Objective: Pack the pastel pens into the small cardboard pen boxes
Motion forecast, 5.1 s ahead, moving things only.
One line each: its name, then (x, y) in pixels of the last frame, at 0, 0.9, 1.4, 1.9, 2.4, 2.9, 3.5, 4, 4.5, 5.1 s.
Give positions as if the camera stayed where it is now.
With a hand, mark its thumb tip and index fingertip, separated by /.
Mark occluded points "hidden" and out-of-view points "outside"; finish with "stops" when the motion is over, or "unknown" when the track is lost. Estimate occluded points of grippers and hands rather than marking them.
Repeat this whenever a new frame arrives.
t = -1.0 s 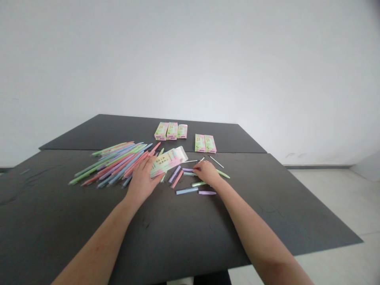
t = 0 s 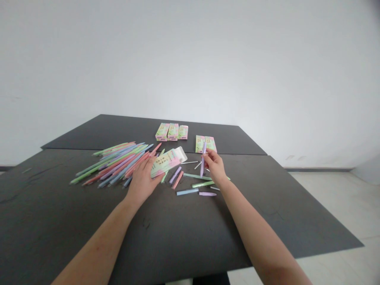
pink and green cardboard pen box: (167, 162) (170, 165) (170, 165) (170, 165) (171, 166) (171, 165) (153, 153) stops
pastel purple pen: (203, 159) (197, 157) (189, 162) (185, 163) hidden hidden hidden hidden hidden hidden
left hand: (162, 172)/(159, 155) (163, 175)/(160, 160) (163, 175)/(161, 160) (164, 175)/(161, 160) (164, 175)/(163, 161) (163, 174)/(161, 159) (148, 165)/(142, 150) (146, 165)/(140, 150) stops
right hand: (203, 155)/(203, 150) (203, 154)/(209, 147) (198, 158)/(195, 154) (192, 164)/(191, 158) (189, 166)/(188, 164) (192, 165)/(186, 163) (191, 167)/(186, 167) (165, 172)/(160, 174) (162, 170)/(159, 172) (163, 173)/(160, 172)

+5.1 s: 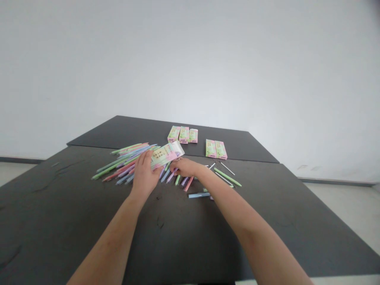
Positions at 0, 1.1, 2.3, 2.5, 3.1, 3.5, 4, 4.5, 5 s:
pink and green cardboard pen box: (166, 154) (173, 160) (174, 161) (175, 161) (176, 163) (177, 162) (178, 162) (177, 162) (174, 158)
pastel purple pen: (173, 173) (207, 154) (193, 158) (192, 159) hidden hidden hidden hidden hidden
left hand: (160, 165)/(155, 150) (165, 168)/(162, 154) (166, 170)/(165, 154) (166, 170)/(165, 154) (167, 171)/(168, 154) (167, 171)/(168, 154) (168, 171)/(169, 154) (168, 171)/(169, 154) (166, 169)/(164, 153)
right hand: (175, 174)/(172, 173) (211, 149)/(219, 141) (199, 159)/(195, 155) (198, 160)/(192, 156) (193, 162)/(191, 161) (194, 163)/(189, 160) (195, 166)/(189, 163) (197, 167)/(189, 162) (188, 166)/(181, 164)

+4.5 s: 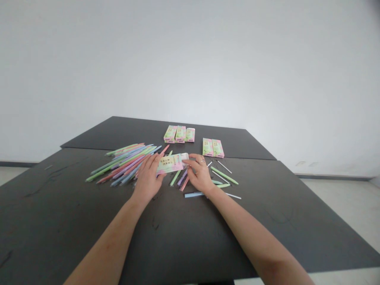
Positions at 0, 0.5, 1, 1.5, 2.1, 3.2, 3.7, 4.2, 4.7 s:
pink and green cardboard pen box: (171, 163) (169, 159) (133, 156) (122, 162) (137, 166) (159, 166) stops
pastel purple pen: hidden hidden hidden (159, 177) (162, 176) (197, 157) (191, 160) (186, 161) (179, 163)
left hand: (163, 172)/(163, 155) (160, 170)/(157, 154) (124, 169)/(121, 152) (113, 176)/(107, 160) (126, 177)/(123, 161) (149, 175)/(148, 159) (150, 177)/(150, 160) stops
right hand: (191, 167)/(183, 162) (183, 166)/(176, 164) (156, 168)/(144, 164) (163, 168)/(155, 171) (167, 176)/(159, 177) (205, 156)/(211, 151) (198, 159)/(204, 155) (193, 160)/(198, 156) (189, 162)/(188, 157)

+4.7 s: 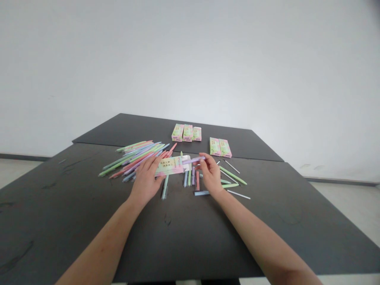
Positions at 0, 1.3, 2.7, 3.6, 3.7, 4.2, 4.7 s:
pink and green cardboard pen box: (170, 165) (173, 168) (168, 164) (129, 150) (129, 150) stops
pile of pastel pens: (137, 158) (137, 158) (137, 158) (137, 158) (137, 158) (135, 165) (138, 167)
left hand: (163, 174)/(163, 157) (164, 175)/(165, 158) (158, 173)/(158, 156) (123, 163)/(112, 150) (123, 163)/(111, 150) (123, 163)/(111, 150) (124, 163)/(115, 150)
right hand: (201, 160)/(199, 155) (190, 167)/(188, 164) (194, 166)/(189, 160) (141, 164)/(134, 165) (139, 165)/(133, 167) (138, 166)/(135, 166) (146, 171)/(142, 168)

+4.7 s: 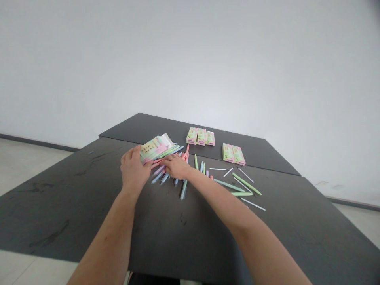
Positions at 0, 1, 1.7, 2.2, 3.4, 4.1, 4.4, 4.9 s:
pink and green cardboard pen box: (156, 148) (166, 153) (173, 155) (181, 162) (189, 168) stops
pastel purple pen: (159, 171) (177, 179) (188, 177) (220, 162) (212, 165) (207, 166) (206, 167) hidden
pile of pastel pens: (164, 164) (171, 167) (186, 159) stops
left hand: (148, 159)/(141, 146) (160, 163)/(155, 149) (166, 166)/(163, 152) (173, 170)/(173, 155) (180, 174)/(183, 158) (180, 173)/(182, 158) (180, 174)/(183, 158) (181, 175)/(185, 160)
right hand: (165, 168)/(161, 165) (179, 175)/(176, 175) (191, 178)/(186, 177) (220, 163)/(229, 156) (216, 166)/(221, 161) (216, 167)/(215, 166) (215, 167)/(214, 167) (213, 170)/(208, 167)

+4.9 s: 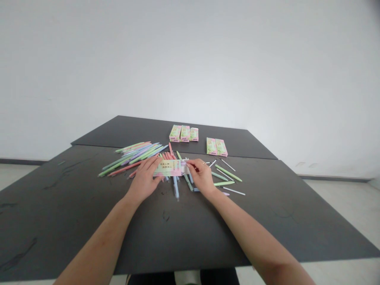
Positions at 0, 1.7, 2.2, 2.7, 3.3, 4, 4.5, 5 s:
pink and green cardboard pen box: (170, 168) (149, 155) (147, 153) (140, 152) (147, 155) (157, 159) (160, 158) (168, 157)
pile of pastel pens: (140, 157) hidden hidden (156, 172) (173, 177) (183, 179) (185, 179) (185, 179)
left hand: (161, 175)/(163, 159) (139, 166)/(135, 150) (136, 167)/(130, 151) (131, 164)/(123, 150) (141, 167)/(134, 154) (150, 170)/(146, 156) (154, 169)/(150, 156) (160, 167)/(158, 153)

